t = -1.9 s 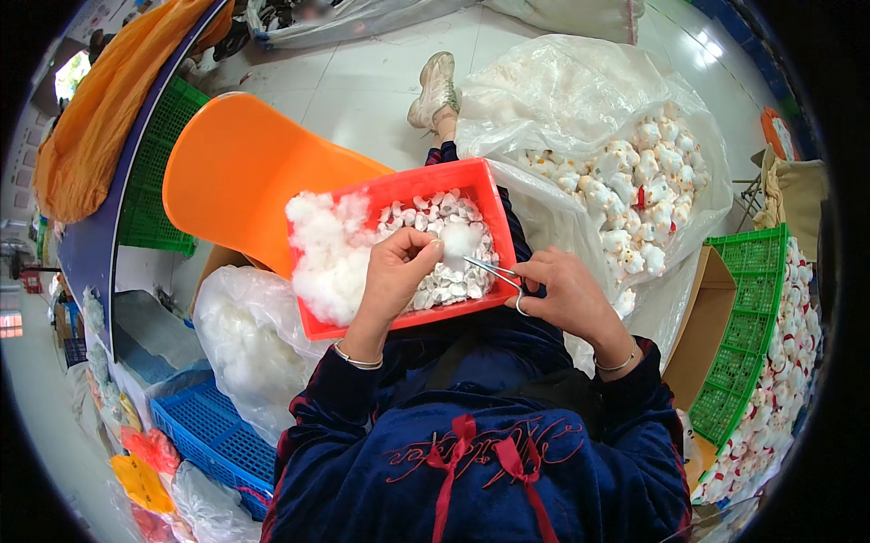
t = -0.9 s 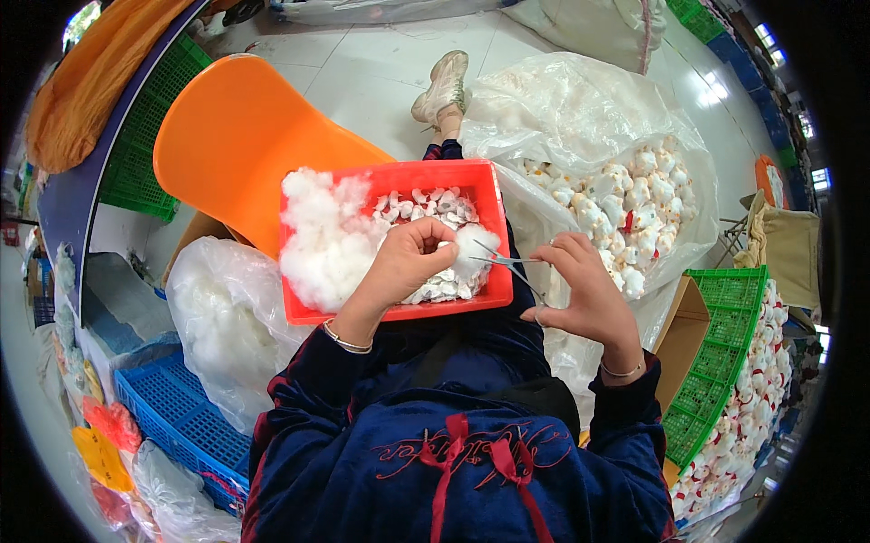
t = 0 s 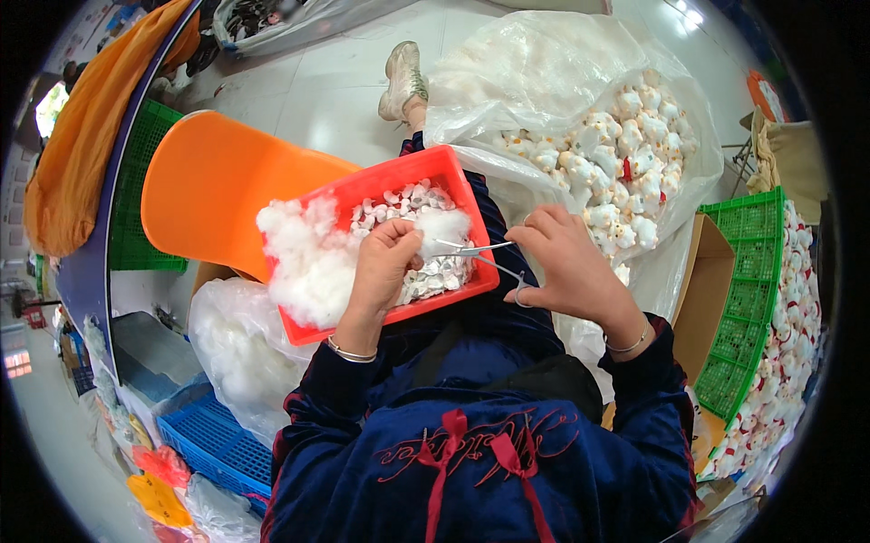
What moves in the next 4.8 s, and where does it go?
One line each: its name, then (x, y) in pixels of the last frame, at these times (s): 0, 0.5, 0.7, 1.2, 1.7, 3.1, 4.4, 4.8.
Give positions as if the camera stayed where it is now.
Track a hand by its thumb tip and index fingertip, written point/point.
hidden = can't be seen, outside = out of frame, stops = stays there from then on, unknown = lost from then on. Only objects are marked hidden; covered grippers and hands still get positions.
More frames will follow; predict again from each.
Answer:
metal forceps: (478, 252) (469, 254) (476, 233) (474, 253) (468, 246) (466, 259) (464, 243) (463, 240)
tuft of white stuffing: (442, 231) (447, 235) (451, 252) (449, 247) (434, 241) (434, 244) (424, 240) (419, 246)
left hand: (416, 230)/(417, 232) (423, 242)/(424, 237) (423, 251)/(427, 237) (425, 247)/(432, 237) (414, 238)/(416, 237) (417, 247)/(419, 244) (406, 245)/(409, 229) (398, 236)/(403, 233)
right hand: (519, 286)/(514, 237) (508, 285)/(503, 253) (516, 286)/(510, 229) (511, 285)/(502, 258) (513, 278)/(505, 239) (506, 287)/(497, 256) (506, 277)/(498, 250) (506, 270)/(493, 237)

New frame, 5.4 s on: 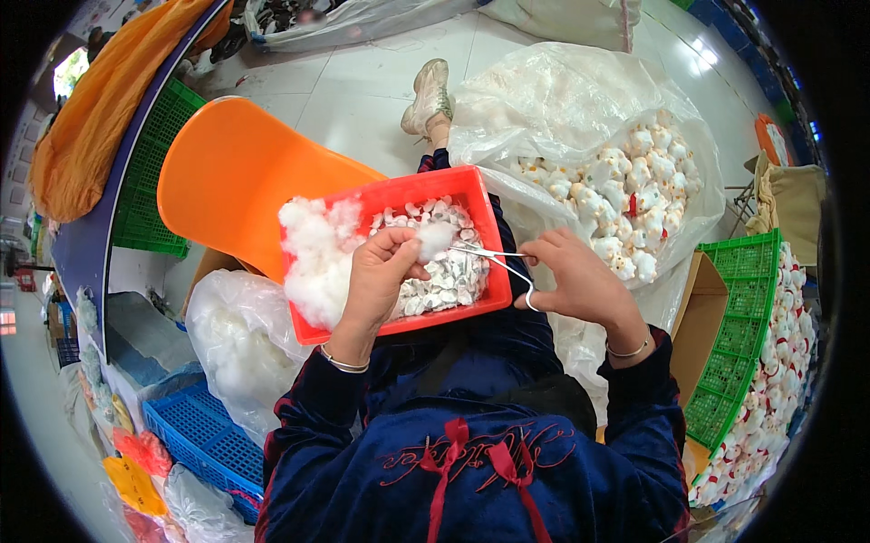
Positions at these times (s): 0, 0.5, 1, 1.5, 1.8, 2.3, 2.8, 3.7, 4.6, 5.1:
metal forceps: (492, 255) (524, 233) (519, 256) (510, 244) (504, 235) (473, 255) (481, 263) (468, 265) (484, 250) (503, 236)
small white fabric toy part: (417, 240) (399, 244) (401, 240) (447, 230) (419, 247) (418, 243) (437, 253) (426, 239) (433, 239) (418, 252)
tuft of white stuffing: (435, 239) (416, 239) (414, 239) (460, 229) (431, 246) (432, 242) (448, 255) (439, 234) (445, 233) (437, 253)
left hand: (419, 245)/(424, 239) (405, 245)/(409, 239) (400, 240)/(405, 236) (450, 234)/(457, 234) (419, 251)/(423, 250) (419, 244)/(427, 240) (436, 256)/(440, 249) (428, 247)/(430, 227) (423, 241)/(432, 231) (423, 256)/(428, 245)
right hand: (519, 307)/(516, 261) (524, 288)/(521, 259) (558, 289)/(560, 254) (485, 294)/(482, 266) (539, 289)/(536, 244) (505, 293)/(498, 256) (522, 295)/(513, 263) (489, 311)/(505, 296) (527, 282)/(517, 249) (527, 299)/(530, 239)

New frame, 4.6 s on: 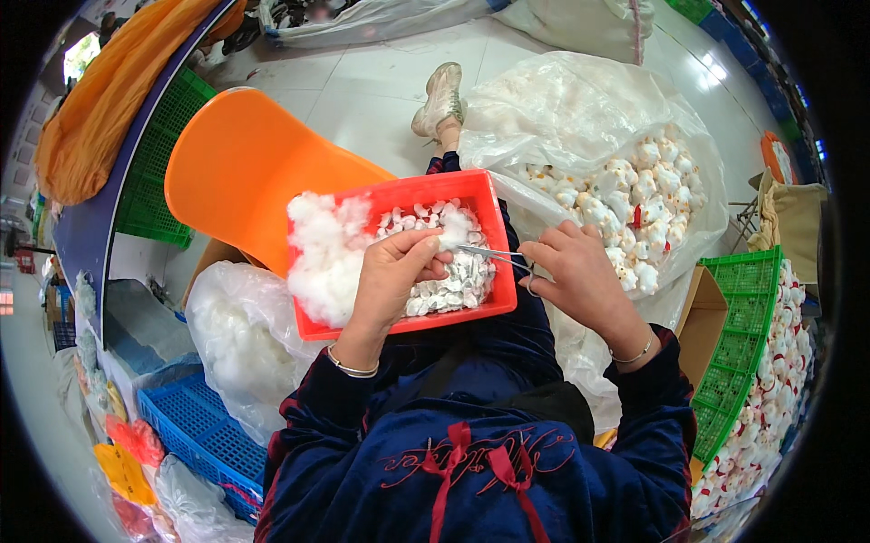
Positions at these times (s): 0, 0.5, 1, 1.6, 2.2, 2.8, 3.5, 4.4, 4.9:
metal forceps: (492, 254) (512, 240) (486, 267) (485, 266) (479, 273) (495, 258) (492, 265) (486, 270) (474, 270)
small white fabric toy part: (442, 240) (426, 252) (443, 250) (432, 255) (442, 237) (433, 241) (446, 257) (449, 257) (428, 251)
tuft of white stuffing: (454, 235) (445, 255) (453, 253) (450, 256) (451, 236) (452, 245) (455, 258) (459, 257) (441, 251)
left hand: (432, 242)/(441, 233) (432, 257)/(437, 246) (436, 256)/(447, 246) (437, 262)/(445, 250) (434, 244)/(438, 225) (435, 248)/(441, 239) (440, 259)/(446, 253) (439, 260)/(444, 252) (422, 246)/(430, 243)
right hand: (533, 287)/(524, 254) (533, 304)/(538, 245) (522, 303)/(515, 277) (525, 304)/(518, 268) (497, 320)/(512, 304) (518, 306)/(521, 259) (532, 288)/(522, 263) (521, 299)/(514, 275) (496, 320)/(497, 263)

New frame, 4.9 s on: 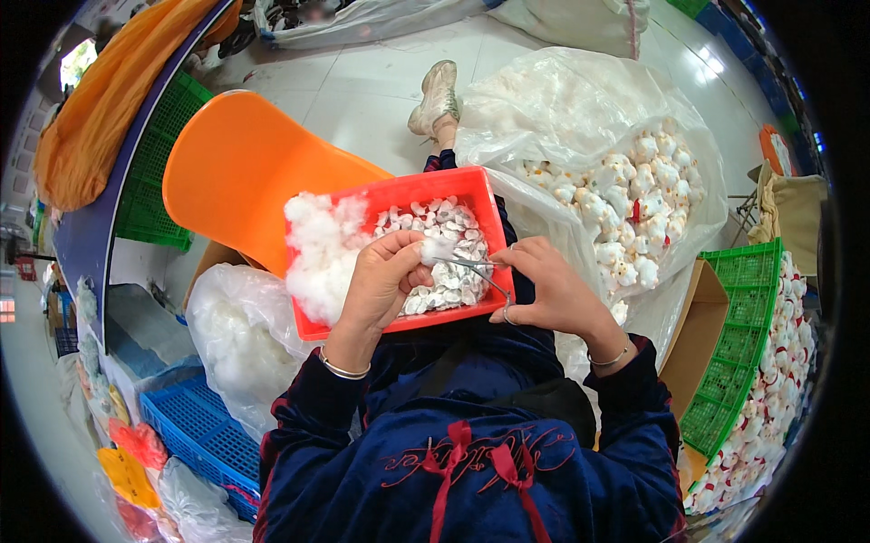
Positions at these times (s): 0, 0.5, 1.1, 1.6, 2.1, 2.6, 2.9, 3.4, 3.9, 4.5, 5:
metal forceps: (473, 267) (481, 272) (461, 283) (486, 267) (484, 258) (493, 258) (490, 267) (486, 256) (489, 262) (503, 273) (495, 280)
small white fabric toy part: (427, 248) (442, 247) (439, 233) (449, 238) (433, 245) (438, 245) (444, 257) (434, 245) (434, 249) (410, 249) (461, 244)
tuft of white stuffing: (439, 248) (447, 246) (445, 234) (461, 231) (455, 237) (455, 245) (456, 258) (447, 241) (446, 250) (442, 246) (471, 247)
left hand: (420, 244)/(428, 240) (433, 250)/(439, 240) (432, 243)/(433, 231) (441, 249)/(444, 230) (436, 249)/(436, 229) (430, 248)/(441, 234) (439, 260)/(446, 254) (427, 240)/(429, 243) (429, 252)/(435, 246) (413, 249)/(417, 241) (460, 245)/(466, 243)
right hand: (496, 317)/(495, 260) (507, 311)/(508, 284) (455, 320)/(458, 328) (485, 309)/(490, 287) (519, 299)/(517, 249) (536, 295)/(526, 258) (528, 295)/(518, 268) (530, 287)/(521, 253) (524, 299)/(524, 260) (512, 305)/(511, 276) (520, 302)/(512, 267)

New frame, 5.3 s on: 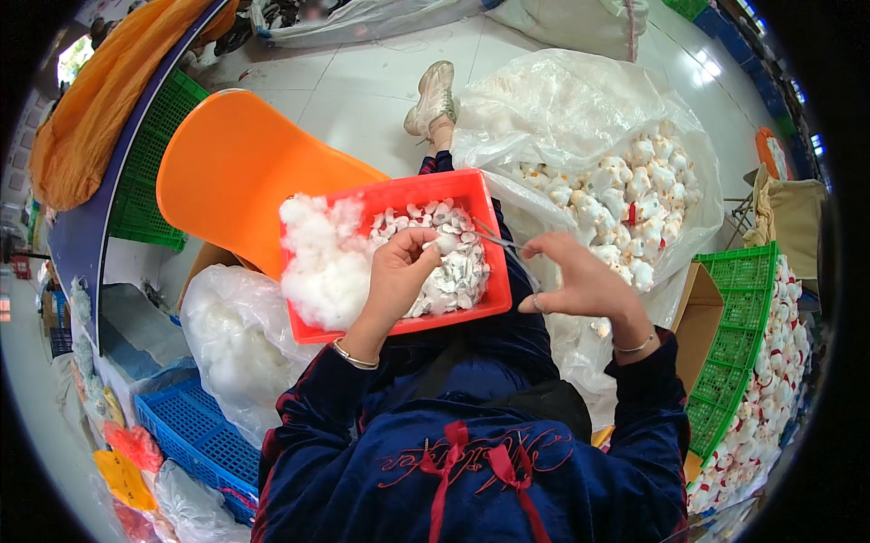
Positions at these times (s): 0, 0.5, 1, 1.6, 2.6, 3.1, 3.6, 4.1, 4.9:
metal forceps: (507, 246) (473, 264) (473, 280) (451, 284) (462, 249) (457, 262) (466, 255) (459, 262) (485, 252)
small white fabric toy part: (432, 247) (423, 240) (442, 241) (433, 221) (415, 227) (423, 229) (414, 225) (417, 228) (412, 239)
left hand: (438, 246)/(440, 238) (425, 245)/(424, 227) (430, 247)/(436, 234) (428, 238)/(425, 225) (416, 233)/(425, 217) (416, 235)/(424, 214) (414, 232)/(416, 209) (414, 233)/(419, 214) (407, 237)/(419, 232)
right hand: (527, 310)/(525, 256) (485, 314)/(493, 280) (487, 326)/(494, 315) (439, 327)/(439, 314) (487, 303)/(493, 260) (482, 310)/(486, 284) (480, 311)/(492, 270) (481, 307)/(489, 290) (515, 297)/(513, 254)

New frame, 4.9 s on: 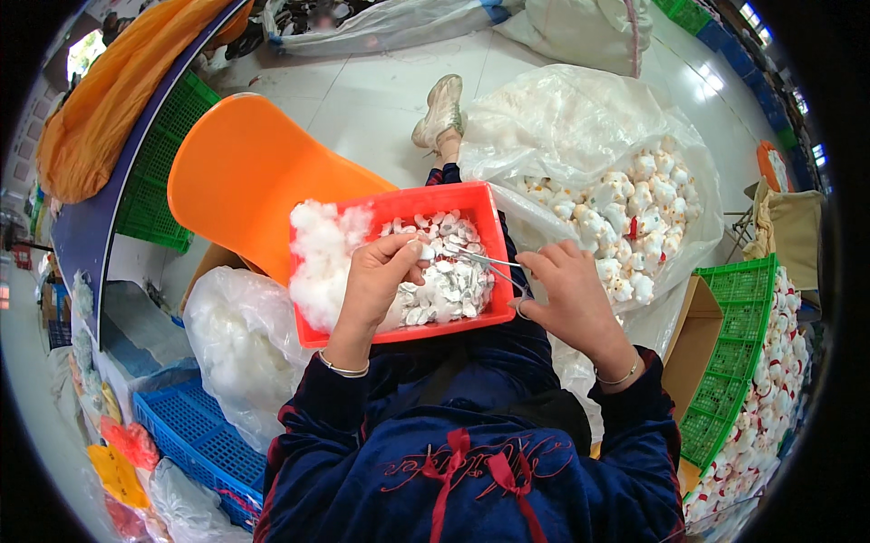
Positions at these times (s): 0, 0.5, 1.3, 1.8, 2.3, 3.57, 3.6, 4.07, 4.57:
metal forceps: (492, 263) (474, 266) (474, 280) (478, 273) (481, 272) (521, 237) (519, 239) (507, 277) (513, 264)
small white fabric toy part: (421, 248) (431, 253) (431, 265) (435, 260) (434, 258) (470, 260) (474, 262) (479, 301) (405, 252)
left hand: (417, 246)/(429, 241) (420, 248)/(436, 238) (432, 261)/(441, 263) (425, 255)/(433, 251) (424, 254)/(436, 250) (458, 267)/(467, 264) (463, 271)/(473, 267) (468, 297)/(473, 294) (402, 251)/(401, 247)
right hand: (520, 307)/(519, 265) (510, 308)/(507, 261) (508, 317)/(505, 286) (513, 309)/(509, 270) (518, 307)/(515, 279) (499, 284)/(508, 276) (495, 280)/(504, 274) (480, 304)/(483, 300) (501, 303)/(501, 296)

